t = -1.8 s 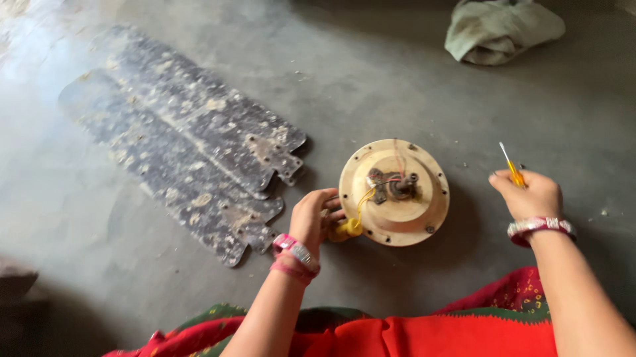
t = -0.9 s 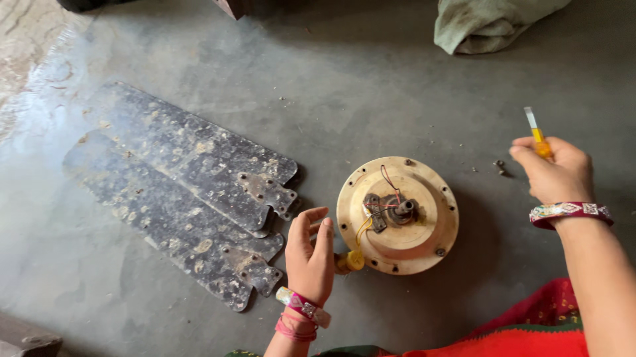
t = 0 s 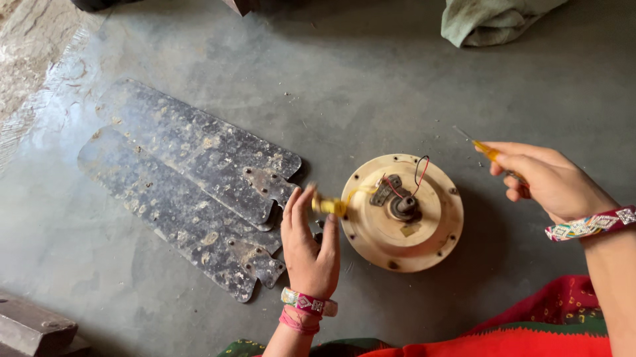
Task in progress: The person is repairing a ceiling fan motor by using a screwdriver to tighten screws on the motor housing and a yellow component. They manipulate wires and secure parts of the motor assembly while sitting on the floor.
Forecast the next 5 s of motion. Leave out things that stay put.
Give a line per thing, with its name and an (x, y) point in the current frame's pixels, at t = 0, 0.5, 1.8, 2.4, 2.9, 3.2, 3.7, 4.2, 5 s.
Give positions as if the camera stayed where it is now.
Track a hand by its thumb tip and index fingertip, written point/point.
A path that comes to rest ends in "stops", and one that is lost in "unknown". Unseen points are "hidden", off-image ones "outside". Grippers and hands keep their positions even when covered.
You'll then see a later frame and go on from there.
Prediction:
cream ceiling fan motor with yellow capacitor: (401, 212) (395, 214) (367, 198) (364, 201) (359, 205) (360, 205) (363, 202) (360, 198) (360, 242)
yellow-handled screwdriver: (487, 151) (504, 166) (468, 201) (444, 209) (441, 219) (431, 225) (423, 230) (444, 220) (448, 203)
left hand: (330, 217)/(309, 189) (344, 231)/(342, 230) (323, 221)/(318, 217) (325, 219)/(315, 195) (316, 218)/(307, 194) (318, 214)/(308, 190) (319, 207)/(312, 184) (322, 220)/(316, 205) (326, 284)/(300, 253)
right hand: (498, 160)/(479, 154) (504, 168)/(496, 160) (458, 204)/(463, 194) (439, 209)/(442, 209) (436, 218)/(438, 219) (432, 234)/(430, 227) (447, 243)/(447, 238) (433, 231)/(431, 210) (446, 212)/(444, 206)

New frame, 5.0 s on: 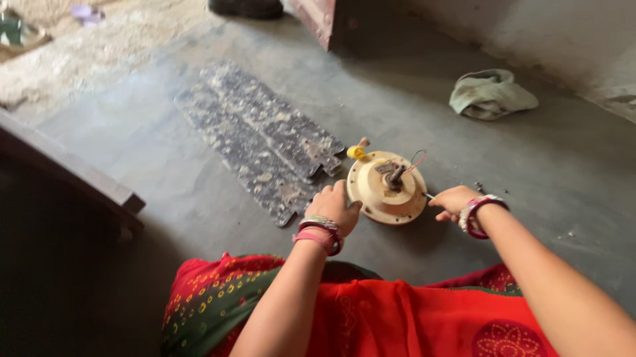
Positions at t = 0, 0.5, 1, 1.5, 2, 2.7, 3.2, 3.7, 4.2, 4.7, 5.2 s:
cream ceiling fan motor with yellow capacitor: (387, 187) (375, 185) (371, 183) stops
yellow-handled screwdriver: (435, 199) (431, 199) (429, 198) (413, 198) (415, 194) (425, 190) (413, 191) (432, 192) (431, 190) (425, 192) (416, 192)
left hand: (361, 204)/(344, 186) (377, 211)/(343, 162) (379, 215)/(339, 163) (376, 215)/(347, 160) (377, 212)/(347, 160) (381, 211)/(343, 160) (380, 212)/(345, 161) (380, 211)/(347, 160) stops
right hand: (434, 202)/(431, 204) (433, 199)/(429, 206) (432, 199)/(426, 197) (425, 201)/(430, 207) (432, 196)/(421, 191) (431, 189)/(431, 193) (425, 193)/(429, 195) (434, 193)/(441, 199) (431, 192)/(431, 192) (432, 191)/(430, 192) (438, 193)/(421, 187)

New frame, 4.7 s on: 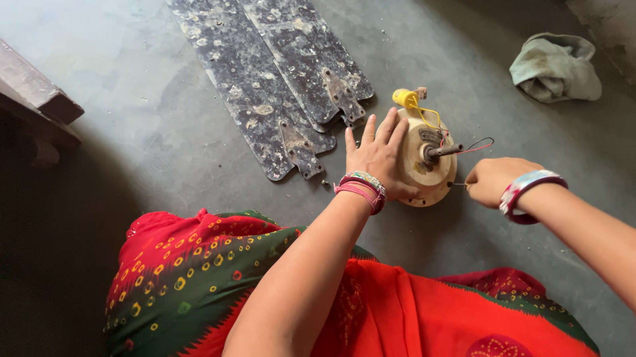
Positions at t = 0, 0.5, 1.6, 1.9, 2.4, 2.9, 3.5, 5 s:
yellow-handled screwdriver: (466, 184) (462, 184) (456, 185) (464, 181) (487, 191) (474, 185) (480, 188) (469, 185)
right hand: (479, 188)/(470, 186) (490, 198)/(470, 181) (473, 193)/(470, 192) (487, 183)/(472, 183) (492, 185)/(489, 187) (482, 185)/(479, 187) (482, 199)/(480, 194) (480, 188)/(473, 184)

